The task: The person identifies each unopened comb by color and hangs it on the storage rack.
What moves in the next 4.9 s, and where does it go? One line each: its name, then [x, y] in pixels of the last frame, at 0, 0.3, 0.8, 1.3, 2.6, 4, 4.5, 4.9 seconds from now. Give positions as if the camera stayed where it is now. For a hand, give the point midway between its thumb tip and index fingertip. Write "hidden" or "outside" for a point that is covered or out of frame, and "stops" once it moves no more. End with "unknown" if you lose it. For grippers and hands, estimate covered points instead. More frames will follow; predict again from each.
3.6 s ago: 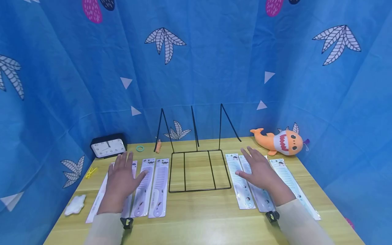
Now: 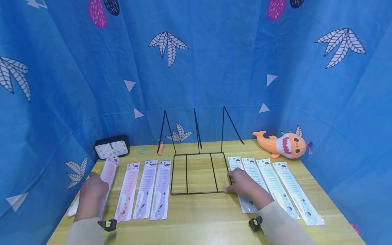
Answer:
pink packaged comb: [107, 182] [113, 176] [124, 161] [133, 161] [189, 173] [195, 152] [196, 142] [196, 139]
left hand: [99, 179] [108, 171] [123, 160] [137, 159] [185, 174] [191, 152] [192, 143] [192, 140]

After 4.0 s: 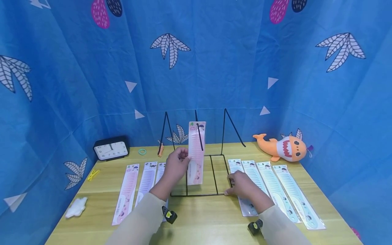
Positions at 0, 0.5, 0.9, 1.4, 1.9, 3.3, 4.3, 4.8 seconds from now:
pink packaged comb: [196, 154] [198, 143] [197, 140] [197, 137] stops
pink packaged comb: [127, 193] [127, 193] [127, 193] [127, 193] [127, 193] [126, 189] [119, 190] [119, 173]
left hand: [192, 154] [193, 145] [193, 142] [193, 141] [192, 142] [128, 186] [115, 184] [113, 167]

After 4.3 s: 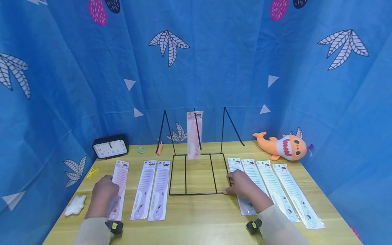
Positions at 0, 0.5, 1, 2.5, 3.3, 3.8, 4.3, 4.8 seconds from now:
pink packaged comb: [118, 189] [118, 172] [127, 155] [191, 174] [191, 169] [194, 153] [195, 147] [194, 142]
left hand: [114, 182] [112, 166] [125, 155] [185, 172] [187, 166] [189, 152] [190, 147] [190, 144]

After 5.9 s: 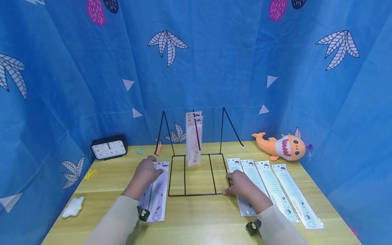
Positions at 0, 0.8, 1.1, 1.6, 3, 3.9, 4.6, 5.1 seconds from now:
purple packaged comb: [146, 195] [142, 190] [141, 189] [136, 192] [147, 177] [160, 176] [164, 153] [167, 143]
left hand: [161, 164] [141, 183] [139, 183] [131, 185] [150, 171] [159, 173] [159, 152] [162, 146]

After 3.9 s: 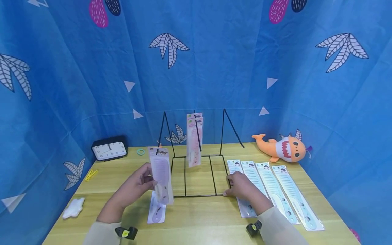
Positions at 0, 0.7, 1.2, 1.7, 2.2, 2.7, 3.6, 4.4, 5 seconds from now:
purple packaged comb: [161, 176] [165, 154] [167, 144] [168, 140] stops
purple packaged comb: [157, 206] [157, 206] [157, 206] [157, 206] [157, 206] [157, 206] [158, 193] [153, 195] [154, 195]
left hand: [160, 174] [160, 153] [163, 147] [164, 142] [163, 142] [160, 153] [159, 182] [154, 184] [153, 183]

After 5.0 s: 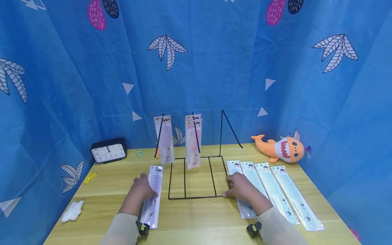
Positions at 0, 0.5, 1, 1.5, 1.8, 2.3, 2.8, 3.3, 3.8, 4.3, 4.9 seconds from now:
purple packaged comb: [153, 195] [149, 194] [144, 184] [147, 169] [146, 166] [145, 164] [147, 175] [155, 182] [159, 180] [160, 180] [162, 173]
left hand: [152, 185] [141, 183] [139, 175] [142, 167] [144, 163] [144, 159] [146, 168] [153, 175] [157, 174] [158, 175] [158, 168]

